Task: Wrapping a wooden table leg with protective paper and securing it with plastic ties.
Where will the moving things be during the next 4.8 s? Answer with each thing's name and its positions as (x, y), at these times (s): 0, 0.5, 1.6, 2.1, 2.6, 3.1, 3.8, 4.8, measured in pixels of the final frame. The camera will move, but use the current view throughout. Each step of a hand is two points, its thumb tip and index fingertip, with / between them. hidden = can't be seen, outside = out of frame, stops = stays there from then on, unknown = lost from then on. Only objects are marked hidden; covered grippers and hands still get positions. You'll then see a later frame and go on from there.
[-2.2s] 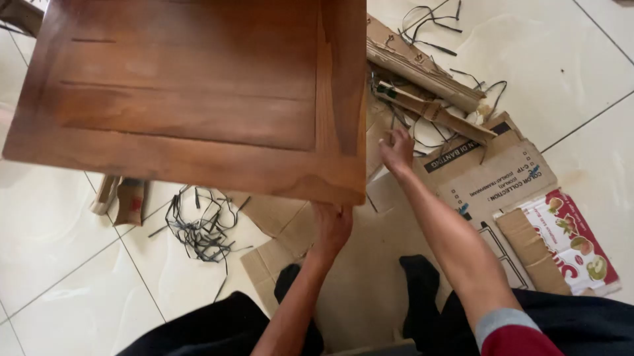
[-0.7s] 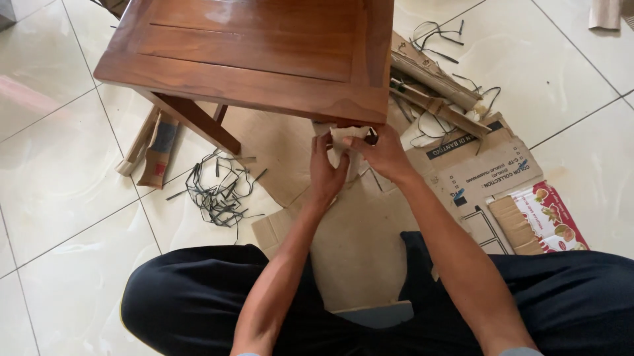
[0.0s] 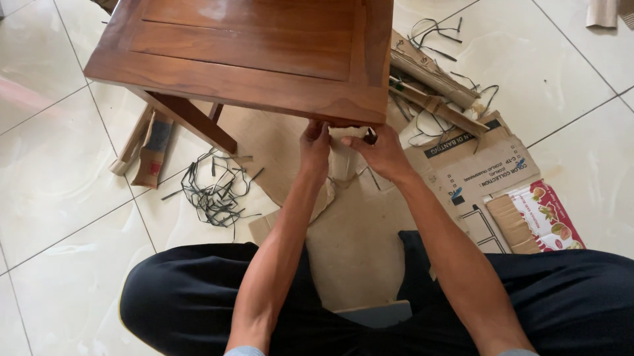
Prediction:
brown cardboard leg wrap: (344, 151) (344, 152) (340, 135) (337, 131) (339, 130) (334, 133) (335, 138) (345, 134)
black plastic tie: (371, 133) (323, 128) (335, 143) (334, 141) (333, 143) (334, 148) (346, 141) (354, 146)
left hand: (327, 125)/(327, 114) (321, 130)/(320, 133) (334, 149)/(334, 150) (342, 151)/(340, 154) (359, 160)/(321, 137) (333, 149)/(323, 124) (340, 157)/(344, 156) (344, 143)/(345, 142)
right hand: (347, 139)/(353, 115) (347, 132)/(370, 114) (346, 142)/(342, 140) (344, 140)/(337, 135) (340, 142)/(333, 139) (342, 141)/(340, 144) (355, 138)/(348, 137) (355, 143)/(354, 143)

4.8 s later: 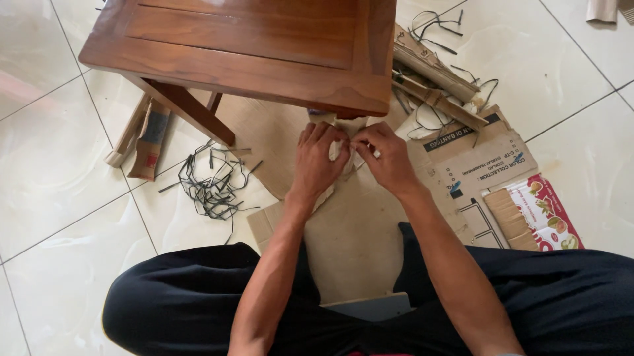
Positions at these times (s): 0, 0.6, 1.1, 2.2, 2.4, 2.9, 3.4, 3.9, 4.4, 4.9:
black plastic tie: (355, 144) (353, 140) (349, 132) (349, 135) (350, 134) (348, 134) (352, 136) (352, 139) (360, 139) (353, 138)
left hand: (345, 142)/(346, 140) (349, 143)/(350, 143) (352, 135)/(351, 143) (331, 136)/(330, 142) (332, 134)/(331, 141) (332, 134)/(331, 139) (353, 140)/(344, 140) (351, 142)/(352, 142) (353, 140)/(350, 142) (357, 144)/(351, 142)
right hand: (356, 142)/(355, 141) (355, 140)/(355, 141) (358, 141)/(357, 143) (372, 133)/(371, 135) (372, 133)/(372, 133) (364, 130)/(364, 134) (364, 138)/(363, 142) (362, 145)/(360, 148) (358, 154)/(356, 155) (363, 144)/(360, 141)

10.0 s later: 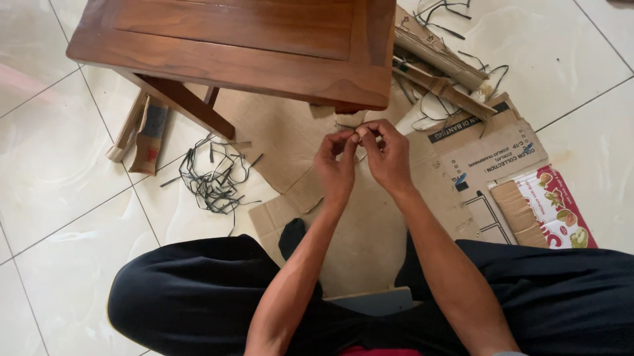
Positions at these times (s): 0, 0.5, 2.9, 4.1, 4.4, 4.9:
black plastic tie: hidden hidden (410, 105) hidden hidden (360, 129)
left hand: (358, 137)/(353, 134) (354, 131)/(353, 131) (269, 291)/(279, 297) (311, 110)/(312, 109) (315, 115)/(315, 118) (320, 133)/(323, 140)
right hand: (364, 129)/(361, 132) (371, 124)/(366, 130) (398, 118)/(403, 116) (356, 78)/(360, 85) (359, 94)/(365, 95) (374, 141)/(371, 137)

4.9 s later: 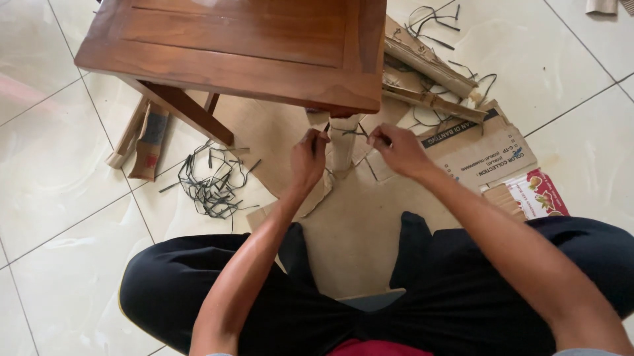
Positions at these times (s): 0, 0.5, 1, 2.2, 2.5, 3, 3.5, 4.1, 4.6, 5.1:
black plastic tie: (361, 132) (351, 147) (354, 141) (357, 140) (350, 141) (346, 143) (344, 144) (346, 143) (354, 144) (349, 152)
left hand: (323, 135)/(326, 142) (343, 147)/(342, 153) (349, 152)/(345, 159) (347, 150)/(344, 148) (351, 153)/(346, 153) (346, 144)/(342, 156) (344, 147)/(343, 156) (346, 150)/(344, 161) (349, 151)/(342, 162) (341, 149)/(336, 161)
right hand: (374, 144)/(371, 140) (354, 160)/(352, 162) (341, 168)/(337, 171) (358, 145)/(361, 146) (354, 142)/(359, 144) (359, 145)/(354, 148) (347, 149)/(343, 148) (351, 147)/(350, 149) (363, 146)/(367, 143) (360, 153)/(357, 149)

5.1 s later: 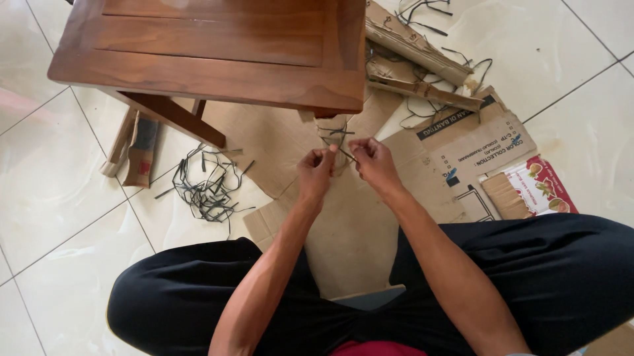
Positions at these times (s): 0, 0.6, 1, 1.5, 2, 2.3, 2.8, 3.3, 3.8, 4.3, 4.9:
black plastic tie: (343, 149) (340, 147) (340, 139) (332, 138) (337, 137) (339, 138) (335, 139) (346, 144) (349, 137) stops
left hand: (334, 147)/(330, 159) (331, 146)/(328, 158) (324, 140)/(320, 151) (326, 142)/(322, 153) (326, 141)/(321, 144) (330, 139)/(327, 141) (331, 146)/(331, 144) (331, 144)/(332, 144) (337, 145)/(335, 149) (338, 146)/(335, 148) (338, 147)/(335, 144)
right hand: (355, 149)/(351, 146) (348, 150)/(346, 159) (358, 138)/(364, 127) (342, 140)/(345, 140) (352, 138)/(355, 138) (354, 143)/(354, 139) (348, 143)/(350, 142) (341, 153)/(336, 157) (348, 144)/(348, 149) (345, 141)/(343, 147) (344, 140)/(342, 147)

